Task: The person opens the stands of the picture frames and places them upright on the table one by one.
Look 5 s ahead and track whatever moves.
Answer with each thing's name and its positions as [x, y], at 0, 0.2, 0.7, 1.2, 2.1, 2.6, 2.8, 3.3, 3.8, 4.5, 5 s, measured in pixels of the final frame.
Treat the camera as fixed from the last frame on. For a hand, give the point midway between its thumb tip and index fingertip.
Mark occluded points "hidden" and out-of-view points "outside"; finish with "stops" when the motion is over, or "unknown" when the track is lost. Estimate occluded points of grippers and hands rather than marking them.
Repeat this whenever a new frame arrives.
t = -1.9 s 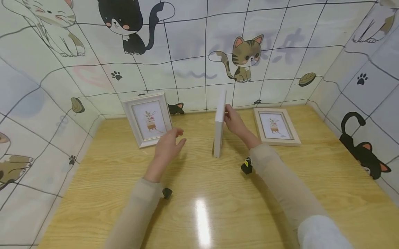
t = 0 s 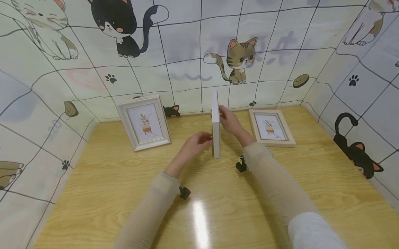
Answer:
left hand: [215, 138] [215, 139] [213, 134] [217, 128] [222, 123] [221, 123] [221, 123] [219, 121] [214, 128] [216, 138] [215, 140]
right hand: [217, 113] [217, 114] [217, 113] [218, 113] [226, 109] [225, 119] [224, 125] [220, 129] stops

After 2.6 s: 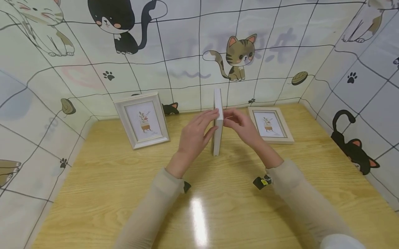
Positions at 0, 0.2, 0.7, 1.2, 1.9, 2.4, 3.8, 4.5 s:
left hand: [221, 121] [221, 121] [219, 119] [213, 126] [216, 136] [214, 137] [198, 132] [190, 134]
right hand: [225, 117] [223, 123] [219, 127] [221, 127] [220, 126] [220, 127] [216, 126] [216, 124]

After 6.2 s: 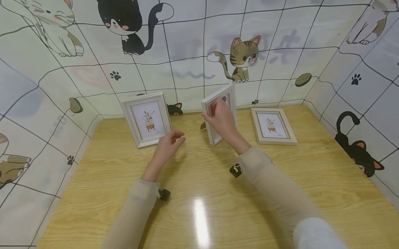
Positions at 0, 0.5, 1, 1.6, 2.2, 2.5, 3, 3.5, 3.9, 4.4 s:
right hand: [210, 111] [207, 110] [208, 109] [220, 105] [235, 104] [235, 107] [235, 110] [236, 112] stops

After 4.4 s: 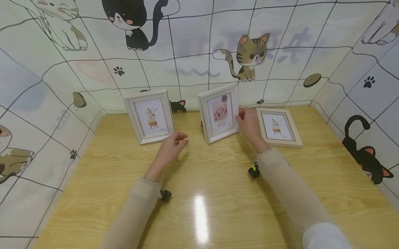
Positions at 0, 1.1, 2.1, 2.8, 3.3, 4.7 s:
white picture frame with pink flower print: [220, 113] [212, 118] [210, 118] stops
right hand: [239, 115] [233, 124] [232, 125] [231, 126] [229, 128] [251, 125]

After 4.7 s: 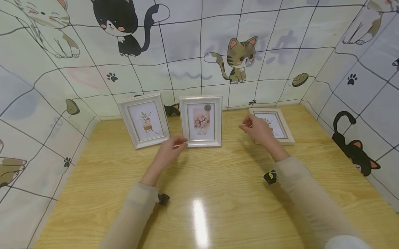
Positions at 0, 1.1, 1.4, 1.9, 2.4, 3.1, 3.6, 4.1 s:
light wooden picture frame with potted plant print: [271, 126] [271, 126] [271, 126] [271, 126] [271, 126] [270, 126] [268, 127] [262, 118]
left hand: [190, 142] [215, 137] [216, 139] [215, 141] stops
right hand: [245, 125] [275, 124] [283, 124] [290, 127] [290, 129] [289, 133] [288, 135] [281, 125]

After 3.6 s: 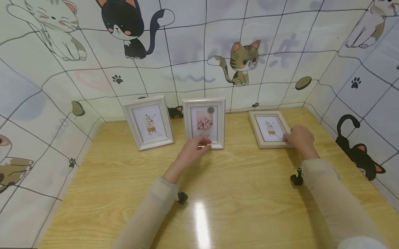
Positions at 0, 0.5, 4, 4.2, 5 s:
light wooden picture frame with potted plant print: [271, 129] [265, 121] [259, 128] stops
left hand: [214, 145] [215, 144] [240, 141] [239, 141] [236, 146]
right hand: [291, 138] [284, 128] unknown

